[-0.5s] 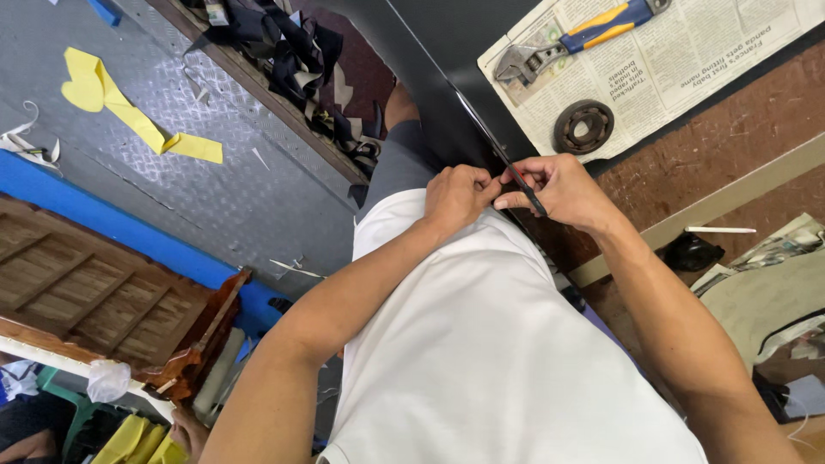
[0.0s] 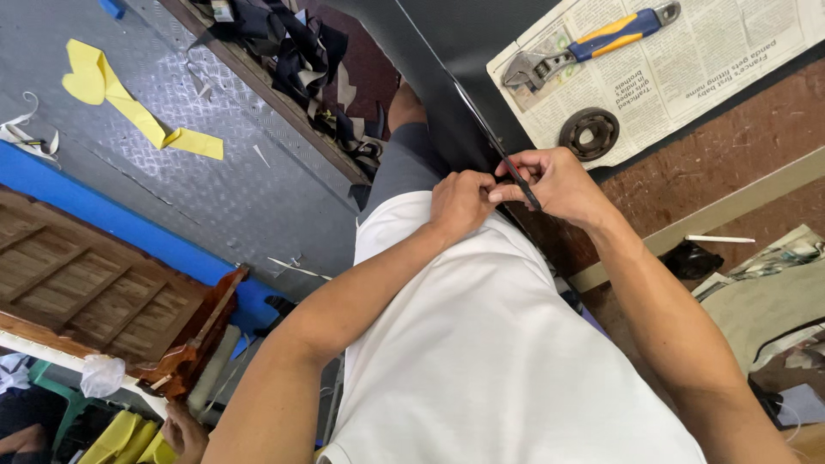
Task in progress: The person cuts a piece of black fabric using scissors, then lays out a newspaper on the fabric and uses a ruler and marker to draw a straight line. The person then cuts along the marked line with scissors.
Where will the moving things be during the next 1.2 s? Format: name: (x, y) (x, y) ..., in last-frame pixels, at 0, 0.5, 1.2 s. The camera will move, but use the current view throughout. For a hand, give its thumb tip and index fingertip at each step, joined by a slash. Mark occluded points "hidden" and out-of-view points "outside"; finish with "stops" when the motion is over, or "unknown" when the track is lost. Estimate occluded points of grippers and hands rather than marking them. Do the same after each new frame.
black-handled scissors: (499, 148) (487, 132) (478, 116)
right hand: (492, 196)/(500, 178) (481, 181)/(492, 164) (472, 166)/(482, 151)

